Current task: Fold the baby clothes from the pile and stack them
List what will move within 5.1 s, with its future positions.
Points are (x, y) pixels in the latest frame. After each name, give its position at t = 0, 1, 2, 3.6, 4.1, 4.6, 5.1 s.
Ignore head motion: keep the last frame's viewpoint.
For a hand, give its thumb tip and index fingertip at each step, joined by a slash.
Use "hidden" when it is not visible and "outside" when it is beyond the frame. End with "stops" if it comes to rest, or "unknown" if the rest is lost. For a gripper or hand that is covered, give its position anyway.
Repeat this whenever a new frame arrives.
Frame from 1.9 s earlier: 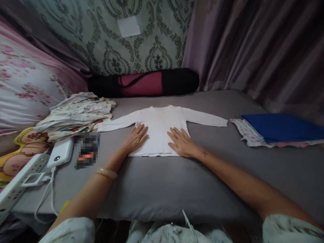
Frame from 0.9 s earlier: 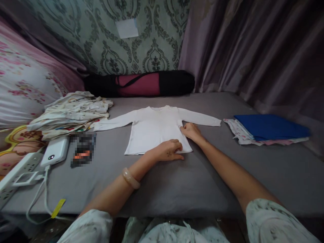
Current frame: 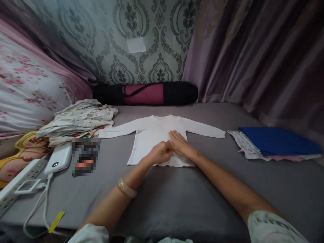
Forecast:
white long-sleeved baby shirt: (160, 138) (160, 138) (160, 138) hidden (165, 138) (165, 141) (166, 141)
left hand: (169, 152)/(170, 156) (148, 157)/(148, 143) (174, 139)/(173, 133) (186, 129)/(182, 119) (185, 129)/(184, 119) (151, 115)/(157, 119) (154, 118)/(153, 118)
right hand: (168, 142)/(167, 134) (175, 162)/(168, 153) (183, 128)/(181, 124) unknown

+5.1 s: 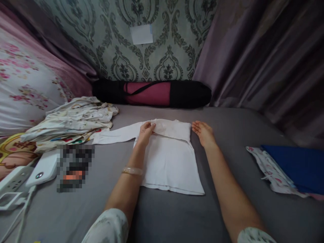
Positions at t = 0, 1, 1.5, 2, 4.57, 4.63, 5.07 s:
white long-sleeved baby shirt: (169, 153) (166, 152) (166, 152) (166, 152) hidden (163, 153) (159, 153)
left hand: (156, 124)/(155, 124) (150, 133)/(153, 130) (155, 141)/(156, 135) (147, 136)/(150, 131) unknown
right hand: (198, 123)/(195, 122) (179, 133)/(183, 127) (175, 131)/(183, 125) (160, 136)/(161, 129) (140, 131)/(141, 124) (137, 132)/(139, 125) (132, 136)/(139, 124)

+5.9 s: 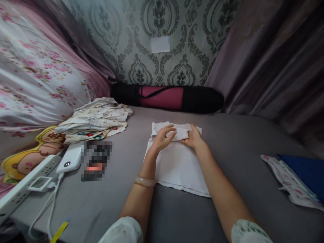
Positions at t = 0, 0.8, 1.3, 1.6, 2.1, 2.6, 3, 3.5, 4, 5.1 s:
left hand: (173, 133)/(177, 130) (152, 138)/(155, 131) (153, 139)/(157, 131) (152, 139)/(154, 133) (159, 136)/(161, 136) (149, 133)/(151, 130) (150, 132)/(152, 130) (158, 137)/(160, 129) (167, 138)/(166, 131) (167, 138)/(163, 132)
right hand: (185, 125)/(178, 127) (189, 134)/(190, 129) (174, 135)/(176, 129) (173, 136)/(175, 130) (169, 135)/(170, 129) (152, 130)/(154, 124) (153, 129)/(154, 124) (161, 129)/(162, 124) (170, 132)/(172, 126) (178, 139)/(180, 130)

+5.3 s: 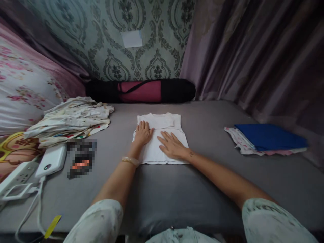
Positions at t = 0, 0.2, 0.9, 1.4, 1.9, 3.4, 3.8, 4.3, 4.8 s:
white long-sleeved baby shirt: (160, 138) (160, 138) (160, 138) (160, 138) (160, 138) (163, 135) (162, 132) stops
left hand: (152, 129)/(147, 123) (158, 140)/(156, 132) (135, 160)/(141, 153) (134, 163)/(140, 163) (130, 163)/(140, 162) (134, 134)/(136, 135) (137, 126)/(139, 124) (139, 123)/(140, 123) (140, 123)/(139, 124)
right hand: (160, 147)/(158, 137) (162, 165)/(153, 158) (189, 161)/(183, 151) (193, 161)/(188, 164) (190, 159)/(187, 161) (191, 131)/(188, 129) (184, 122)/(183, 120) stops

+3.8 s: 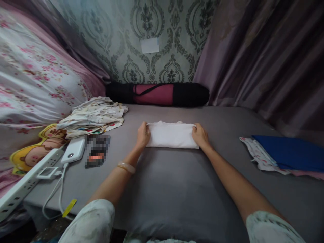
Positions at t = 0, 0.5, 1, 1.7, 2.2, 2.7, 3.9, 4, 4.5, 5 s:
left hand: (147, 127)/(149, 125) (150, 124)/(150, 124) (150, 125)/(149, 125) (166, 128)/(165, 125) (169, 132)/(167, 126) (165, 131)/(160, 125) (159, 127)/(154, 122) (159, 129)/(153, 125) (161, 128)/(155, 124) (164, 131)/(159, 126)
right hand: (194, 127)/(193, 125) (192, 126)/(192, 127) (192, 126)/(194, 128) (176, 128)/(175, 122) (171, 134)/(168, 127) (176, 131)/(179, 126) (181, 128)/(186, 123) (181, 130)/(186, 125) (180, 129)/(184, 123) (176, 131)/(178, 126)

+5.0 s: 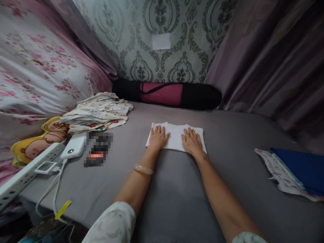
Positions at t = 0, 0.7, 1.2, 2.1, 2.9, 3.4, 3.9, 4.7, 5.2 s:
left hand: (169, 133)/(164, 127) (169, 129)/(170, 124) (159, 127)/(162, 121) (149, 123)/(153, 119) (148, 122)/(152, 118) (164, 132)/(166, 125) (163, 132)/(166, 126) (162, 131)/(162, 126) (162, 128)/(161, 127)
right hand: (182, 135)/(185, 129) (174, 133)/(176, 127) (166, 133)/(170, 127) (155, 132)/(159, 126) (153, 130)/(154, 124) (165, 133)/(168, 127) (176, 136)/(178, 129) (189, 133)/(194, 128) (195, 131)/(194, 130)

